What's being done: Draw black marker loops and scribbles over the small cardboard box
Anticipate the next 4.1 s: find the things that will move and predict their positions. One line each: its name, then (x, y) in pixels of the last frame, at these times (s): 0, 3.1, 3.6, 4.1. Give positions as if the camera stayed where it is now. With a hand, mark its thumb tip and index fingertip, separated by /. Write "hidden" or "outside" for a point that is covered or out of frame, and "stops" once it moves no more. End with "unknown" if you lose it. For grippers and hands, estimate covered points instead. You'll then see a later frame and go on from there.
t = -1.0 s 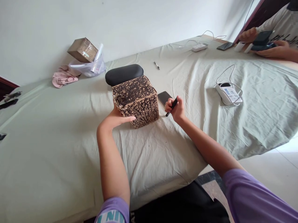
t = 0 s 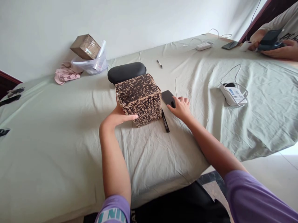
small cardboard box with black scribbles: (140, 100) (136, 96) (132, 97) (130, 99)
left hand: (141, 116)/(130, 97) (110, 92)/(126, 91) (113, 92)/(126, 89) (120, 96)/(124, 90)
right hand: (167, 105)/(171, 99) (147, 81)/(136, 92) unknown

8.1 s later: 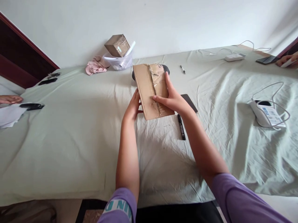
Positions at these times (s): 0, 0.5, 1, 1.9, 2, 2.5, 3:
right hand: (149, 97)/(162, 69) (148, 100)/(147, 87) (160, 103)/(157, 89) (168, 77)/(155, 84) (170, 76)/(157, 82) (163, 86)/(162, 78) (163, 92)/(166, 72)

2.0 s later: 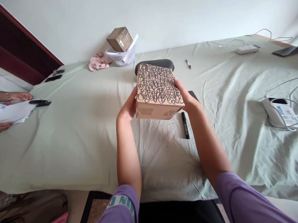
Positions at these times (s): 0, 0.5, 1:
left hand: (137, 85)/(143, 85) (143, 89)/(148, 89) (145, 97)/(147, 93)
right hand: (175, 72)/(160, 79) (167, 83)/(166, 74) (167, 89)/(170, 67)

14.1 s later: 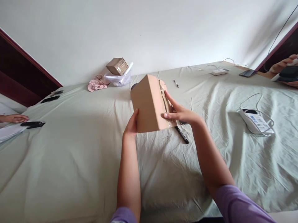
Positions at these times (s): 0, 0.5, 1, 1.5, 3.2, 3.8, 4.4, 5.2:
small cardboard box with black scribbles: (152, 104) (155, 109) (150, 108) (154, 98) (160, 108) (158, 114) (162, 119) (163, 120)
black marker: (182, 134) (182, 134) (182, 134) (182, 134) (182, 134) (182, 134) (182, 134) (181, 126)
left hand: (140, 108)/(147, 108) (145, 107)/(145, 102) (149, 112)/(144, 104) (142, 106)/(139, 97) (161, 126)/(140, 97) (164, 117)/(141, 95) (160, 116)/(142, 91) (161, 116)/(144, 91)
right hand: (160, 116)/(163, 91) (156, 121)/(162, 92) (160, 107)/(159, 98) (171, 97)/(165, 97) (173, 109)/(169, 104) (168, 105)/(166, 108) (174, 121)/(175, 121) (177, 125)/(177, 124)

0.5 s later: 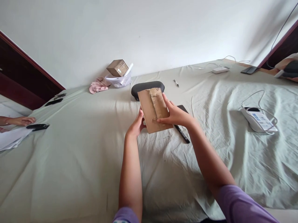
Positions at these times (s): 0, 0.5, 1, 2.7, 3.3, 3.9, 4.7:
small cardboard box with black scribbles: (155, 110) (150, 108) (154, 99) (160, 108) (159, 114) (162, 119) (163, 120)
black marker: (182, 134) (182, 134) (182, 134) (182, 134) (182, 134) (182, 134) (181, 126)
left hand: (145, 108)/(145, 103) (149, 112)/(144, 104) (141, 107)/(139, 98) (161, 126)/(140, 98) (164, 117)/(140, 96) (160, 116)/(142, 92) (161, 117)/(143, 92)
right hand: (156, 121)/(161, 92) (160, 107)/(159, 98) (171, 97)/(165, 97) (173, 109)/(169, 104) (168, 105)/(166, 108) (174, 120)/(176, 121) (177, 125)/(178, 123)

